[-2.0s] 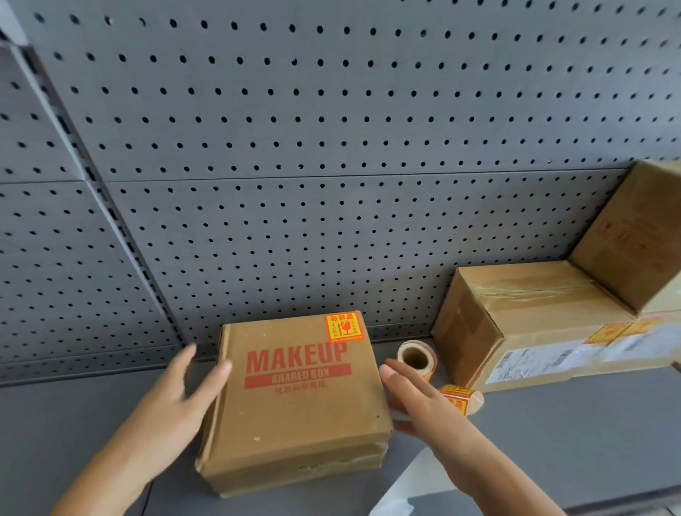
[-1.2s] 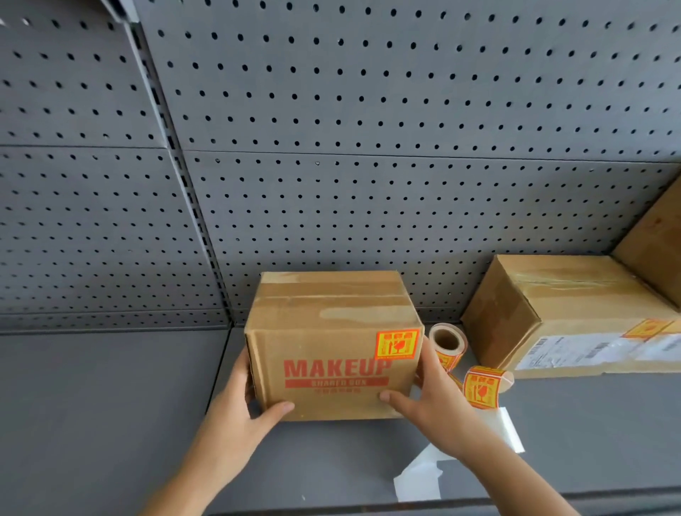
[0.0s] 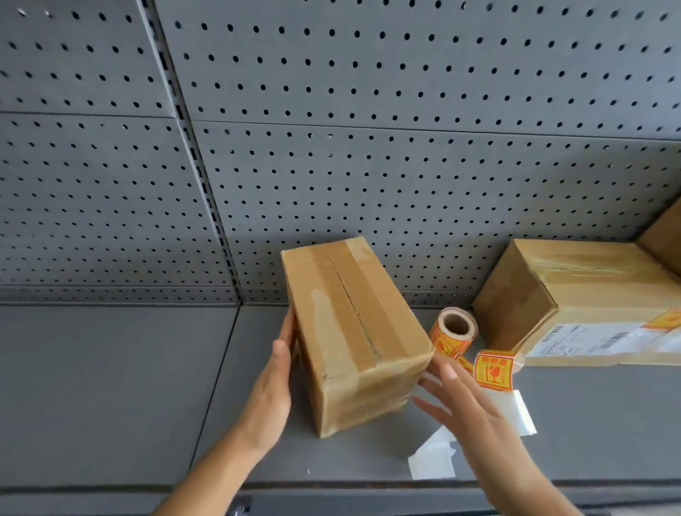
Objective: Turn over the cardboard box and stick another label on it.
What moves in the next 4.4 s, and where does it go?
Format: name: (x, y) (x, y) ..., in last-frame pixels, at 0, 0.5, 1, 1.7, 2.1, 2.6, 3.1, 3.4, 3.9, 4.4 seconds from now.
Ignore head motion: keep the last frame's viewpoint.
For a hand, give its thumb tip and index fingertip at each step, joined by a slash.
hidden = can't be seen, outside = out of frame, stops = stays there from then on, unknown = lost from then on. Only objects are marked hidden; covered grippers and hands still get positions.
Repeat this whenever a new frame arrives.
cardboard box with MAKEUP print: (354, 335) (351, 335) (346, 337) (361, 337) (354, 337) (334, 339) (341, 336) stops
roll of fragile labels with backing strip: (453, 332) (453, 332) (453, 332) (453, 332) (453, 332) (453, 332) (461, 334) (461, 337) (500, 332) (494, 325)
yellow and red fragile label: (494, 370) (494, 370) (494, 370) (494, 370) (494, 370) (494, 370) (500, 363) (498, 362) (538, 334) (529, 328)
left hand: (290, 339)/(301, 308) (292, 365)/(299, 343) (297, 460)/(289, 384) (317, 379)/(314, 338) (298, 385)/(291, 343) (279, 312)/(281, 334) (284, 293)/(281, 278) (390, 312)/(400, 309) (501, 341)/(498, 322) (495, 336)/(491, 309)
right hand: (441, 360)/(413, 348) (444, 345)/(423, 332) (424, 268)/(395, 267) (420, 397)/(438, 336) (403, 385)/(414, 333) (393, 317)/(394, 322) (510, 355)/(519, 336) (496, 379)/(510, 346) (535, 352)/(528, 325) (522, 347)/(514, 337)

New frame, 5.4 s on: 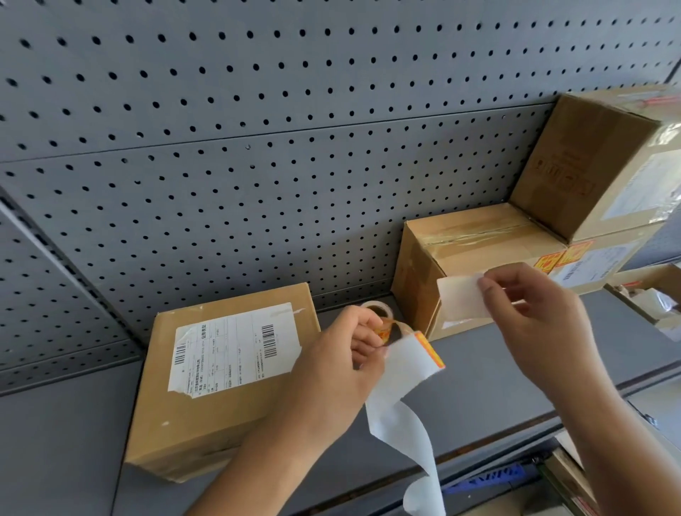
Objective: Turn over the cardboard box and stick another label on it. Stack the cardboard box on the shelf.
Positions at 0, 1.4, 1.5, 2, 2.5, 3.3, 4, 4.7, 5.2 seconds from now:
cardboard box with MAKEUP print: (223, 375) (223, 375) (223, 375) (223, 375) (223, 375) (223, 375) (223, 375) (212, 387) (278, 342)
roll of fragile labels with backing strip: (377, 322) (363, 318) stops
yellow and red fragile label: (464, 297) (269, 297) (273, 298) (280, 295) (278, 296) (280, 297) (279, 304) (265, 311) (371, 267)
left hand: (388, 346)/(385, 323) (271, 293)/(270, 310) (274, 295)/(270, 311) (277, 295)/(268, 311) (276, 293)/(262, 309) (287, 306)/(272, 293) (277, 291)/(271, 298) (111, 459)/(152, 420) unknown
right hand: (483, 283)/(478, 286) (308, 282)/(306, 273) (307, 283)/(304, 277) (309, 285)/(305, 281) (306, 281)/(309, 279) (302, 274)/(291, 293) (293, 285)/(292, 299) (287, 371)/(292, 354) (361, 380)/(377, 319)

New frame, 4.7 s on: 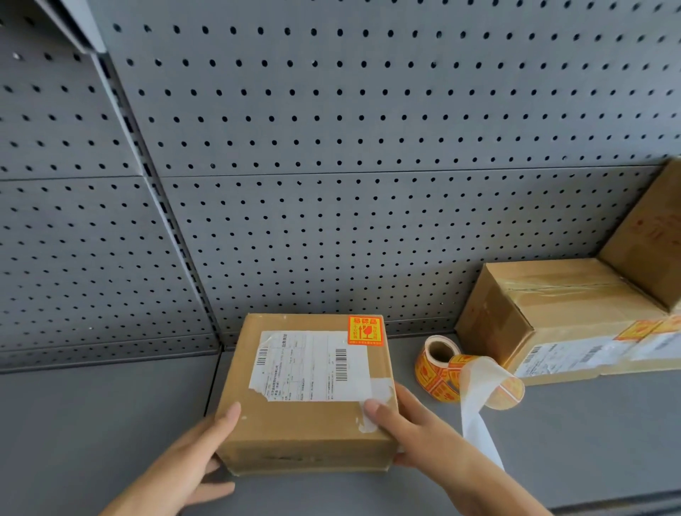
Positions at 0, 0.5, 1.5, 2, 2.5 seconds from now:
cardboard box with MAKEUP print: (309, 392) (380, 359) (609, 254) (579, 252) (588, 244)
yellow and red fragile label: (366, 331) (488, 308) outside outside outside
right hand: (366, 391)/(368, 375) (462, 414)/(471, 357) outside (664, 301)/outside (663, 293)/outside

